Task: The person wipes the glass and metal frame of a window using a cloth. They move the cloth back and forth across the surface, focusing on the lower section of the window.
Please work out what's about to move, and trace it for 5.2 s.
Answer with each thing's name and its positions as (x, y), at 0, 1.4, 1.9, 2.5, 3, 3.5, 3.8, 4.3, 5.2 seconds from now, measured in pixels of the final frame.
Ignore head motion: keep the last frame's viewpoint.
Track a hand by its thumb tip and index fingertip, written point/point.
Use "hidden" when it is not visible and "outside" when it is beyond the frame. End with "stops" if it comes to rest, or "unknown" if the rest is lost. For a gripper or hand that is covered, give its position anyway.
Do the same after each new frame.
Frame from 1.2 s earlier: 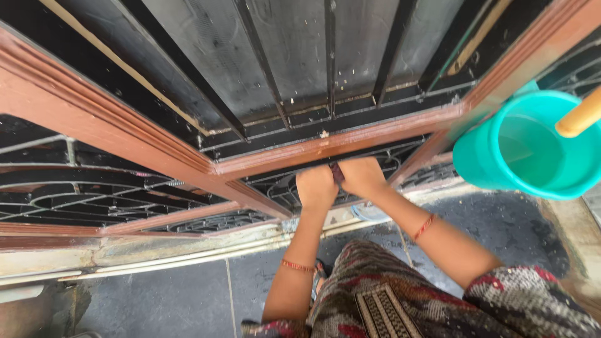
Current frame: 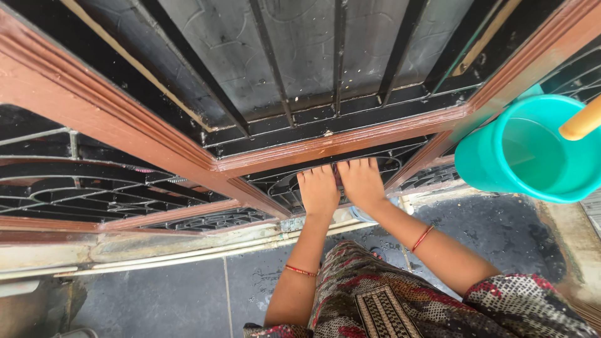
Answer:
dark maroon cleaning cloth: (336, 174) (335, 165) (336, 165) (314, 165) (296, 164) (291, 172) (287, 170) (295, 174) (353, 173)
left hand: (332, 181)/(323, 158) (332, 163)/(327, 152) (332, 158)/(329, 148) (300, 168)/(290, 145) (293, 166)/(287, 158) (285, 169)/(279, 151) (284, 174)/(275, 147) (288, 172)/(285, 164) (381, 158)/(372, 134)
right hand: (345, 175)/(341, 159) (339, 158)/(340, 150) (337, 160)/(340, 152) (307, 168)/(307, 144) (291, 163)/(289, 148) (290, 162)/(290, 143) (289, 162)/(283, 139) (295, 173)/(293, 160) (388, 156)/(386, 133)

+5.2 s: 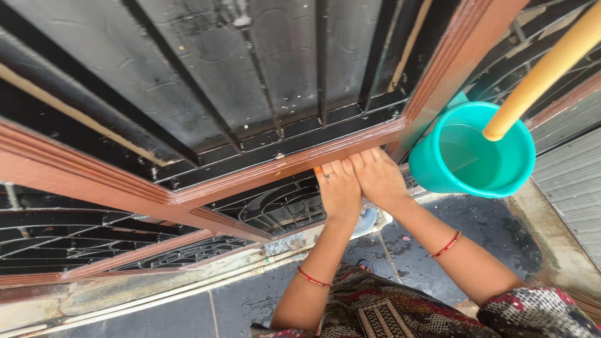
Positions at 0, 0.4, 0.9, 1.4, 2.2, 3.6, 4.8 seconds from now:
dark maroon cleaning cloth: (322, 190) (352, 187) (262, 195) hidden hidden (229, 132) (281, 142)
left hand: (351, 172)/(339, 150) (349, 189)/(343, 165) (255, 191)/(239, 164) (246, 190)/(223, 156) (341, 162)/(331, 133) (214, 164)/(194, 132) (260, 171)/(259, 158)
right hand: (357, 170)/(351, 148) (346, 186)/(344, 162) (259, 186)/(243, 156) (241, 180)/(227, 149) (346, 158)/(344, 131) (222, 144)/(216, 115) (281, 164)/(284, 134)

